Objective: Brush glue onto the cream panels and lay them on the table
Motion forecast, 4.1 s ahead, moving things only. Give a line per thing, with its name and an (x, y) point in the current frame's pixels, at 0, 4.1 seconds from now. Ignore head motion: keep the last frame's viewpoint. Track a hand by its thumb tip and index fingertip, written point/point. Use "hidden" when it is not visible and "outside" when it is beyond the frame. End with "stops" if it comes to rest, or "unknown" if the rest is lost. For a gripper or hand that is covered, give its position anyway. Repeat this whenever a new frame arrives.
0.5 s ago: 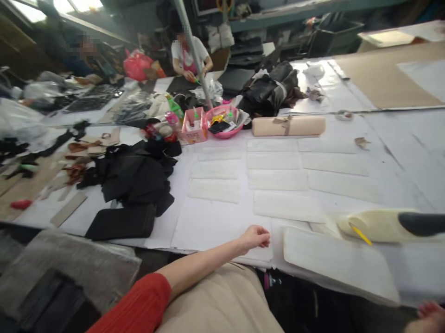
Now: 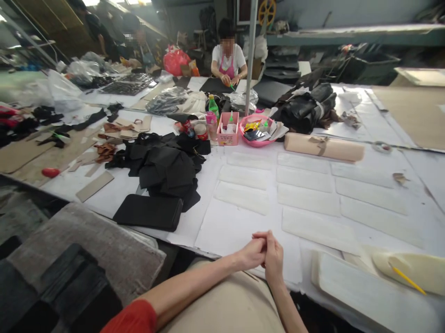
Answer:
stack of black leather panels: (148, 212) (229, 235)
right hand: (268, 231)/(255, 236) outside

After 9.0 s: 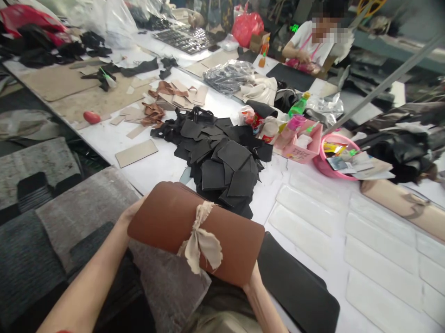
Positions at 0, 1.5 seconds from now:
brown leather bundle tied with cream strip: (196, 233) (196, 216)
right hand: (244, 241)/(238, 245) (197, 230)/(199, 206)

